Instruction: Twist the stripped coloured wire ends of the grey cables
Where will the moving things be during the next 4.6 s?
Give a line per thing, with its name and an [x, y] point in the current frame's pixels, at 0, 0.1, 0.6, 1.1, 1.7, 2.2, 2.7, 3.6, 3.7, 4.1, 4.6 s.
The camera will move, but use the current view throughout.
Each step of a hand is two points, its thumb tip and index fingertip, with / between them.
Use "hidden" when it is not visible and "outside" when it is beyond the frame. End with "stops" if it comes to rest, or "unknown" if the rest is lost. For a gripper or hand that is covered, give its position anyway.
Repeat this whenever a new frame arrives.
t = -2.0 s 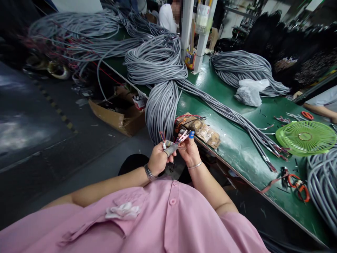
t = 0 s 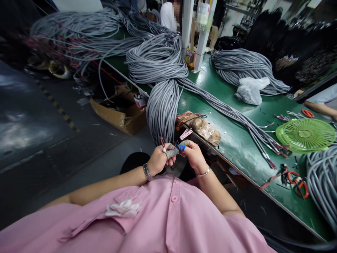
bunch of grey cables with coloured wire ends: [167, 149] [166, 148] [169, 141] [169, 142] [172, 152] [170, 151] [166, 149] [167, 142] [168, 142] [168, 143] [166, 144]
left hand: [178, 151]/[174, 156] [177, 149]/[173, 155] [179, 143]/[176, 146] [178, 145]/[175, 149] [179, 159]/[177, 162] [180, 153]/[177, 158] [176, 151]/[174, 155] [178, 144]/[177, 148] [179, 144]/[178, 148] [178, 145]/[177, 149] [176, 144]/[175, 148]
right hand: [180, 147]/[181, 147] [180, 148]/[181, 147] [193, 128]/[185, 132] [195, 130]/[185, 133] [179, 151]/[179, 152] [182, 150]/[183, 151] [178, 148]/[179, 148] [193, 131]/[183, 133] stops

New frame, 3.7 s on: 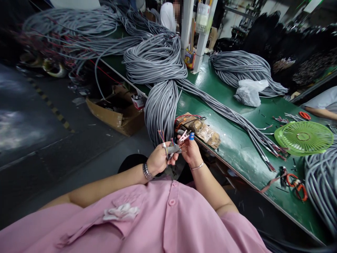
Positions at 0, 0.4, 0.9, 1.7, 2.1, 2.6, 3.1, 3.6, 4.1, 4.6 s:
bunch of grey cables with coloured wire ends: [166, 145] [166, 146] [164, 148] [166, 147] [166, 147] [165, 148] [165, 145] [164, 147] [168, 158] [164, 152]
left hand: [178, 147]/[177, 151] [177, 148]/[176, 152] [175, 147]/[173, 152] [176, 146]/[174, 150] [177, 147]/[174, 151] [175, 148]/[173, 152] [175, 144]/[173, 147] [174, 148]/[172, 151] [178, 162]/[176, 164] [175, 152]/[174, 156]
right hand: [192, 133]/[181, 135] [193, 132]/[183, 135] [192, 133]/[183, 134] [191, 133]/[184, 136] [190, 132]/[184, 135] [194, 133]/[184, 136] [190, 134]/[184, 135] [193, 134]/[184, 137] [176, 153]/[178, 155] [181, 152]/[181, 152]

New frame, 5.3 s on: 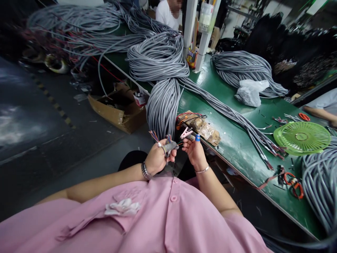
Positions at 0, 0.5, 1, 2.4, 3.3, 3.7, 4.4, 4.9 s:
left hand: [175, 143]/[174, 147] [176, 140]/[174, 142] [174, 143]/[172, 146] [177, 142]/[176, 144] [176, 142]/[174, 144] [177, 143]/[176, 145] [177, 151]/[175, 154] [176, 147]/[175, 151]
right hand: [197, 135]/[187, 138] [193, 128]/[185, 133] unknown

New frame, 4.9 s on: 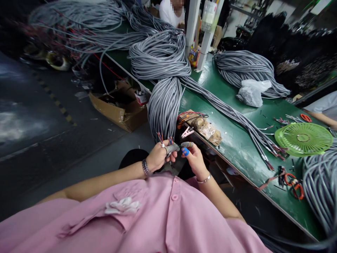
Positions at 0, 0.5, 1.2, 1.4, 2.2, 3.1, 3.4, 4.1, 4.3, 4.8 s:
bunch of grey cables with coloured wire ends: [166, 145] [165, 146] [170, 140] [171, 141] [169, 141] [166, 154] [162, 159] [165, 169] [166, 167] [166, 165]
left hand: [178, 146]/[176, 150] [177, 147]/[175, 150] [182, 141]/[182, 144] [182, 142]/[181, 144] [180, 141]/[179, 143] [176, 153]/[175, 158] [169, 157]/[168, 161] [176, 168]/[175, 167] [176, 166]/[174, 167] [177, 160]/[176, 166]
right hand: [183, 149]/[183, 145] [178, 144]/[179, 145] [195, 128]/[186, 130] [195, 128]/[186, 130] [193, 129]/[187, 131] [188, 142]/[185, 142] [183, 152]/[180, 150] [177, 160]/[177, 158] [177, 160]/[177, 158] [181, 157]/[182, 158]

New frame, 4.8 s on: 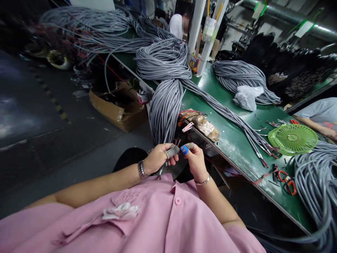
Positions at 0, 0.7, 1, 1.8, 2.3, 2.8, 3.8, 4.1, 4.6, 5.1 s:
bunch of grey cables with coloured wire ends: [168, 155] [169, 154] [169, 153] [171, 147] [175, 147] [179, 146] [179, 141] stops
left hand: [179, 150]/[177, 157] [178, 152]/[174, 158] [177, 151]/[174, 157] [178, 144]/[176, 151] [182, 145]/[180, 150] [184, 145]/[182, 149] [181, 138]/[180, 143] [179, 138]/[178, 142] stops
right hand: [182, 148]/[184, 150] [177, 145]/[176, 145] [178, 144]/[178, 146] [181, 141]/[181, 142] [184, 142]/[185, 143] [188, 139]/[187, 142] [195, 132]/[189, 137] [195, 125]/[187, 130] stops

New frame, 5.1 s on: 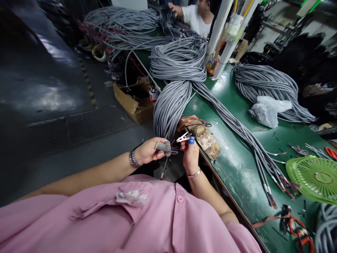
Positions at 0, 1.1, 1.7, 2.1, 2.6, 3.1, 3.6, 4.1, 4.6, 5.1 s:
bunch of grey cables with coloured wire ends: [167, 151] [169, 149] [166, 150] [166, 148] [166, 150] [165, 148] [165, 147] [162, 152] [157, 165] [158, 161]
left hand: [169, 148]/[168, 152] [172, 148]/[171, 150] [169, 147]/[168, 151] [170, 146]/[169, 149] [170, 148]/[168, 151] [170, 145]/[169, 148] [170, 146]/[170, 149] [167, 152]/[166, 154] [165, 167]/[163, 168] [164, 162]/[163, 166]
right hand: [192, 138]/[183, 142] [194, 135]/[182, 137] [190, 136]/[181, 139] [190, 134]/[182, 136] [194, 136]/[182, 137] [189, 136]/[182, 138] [188, 136]/[184, 137] [187, 142]/[176, 145] [164, 162]/[163, 159] [167, 156]/[169, 157]

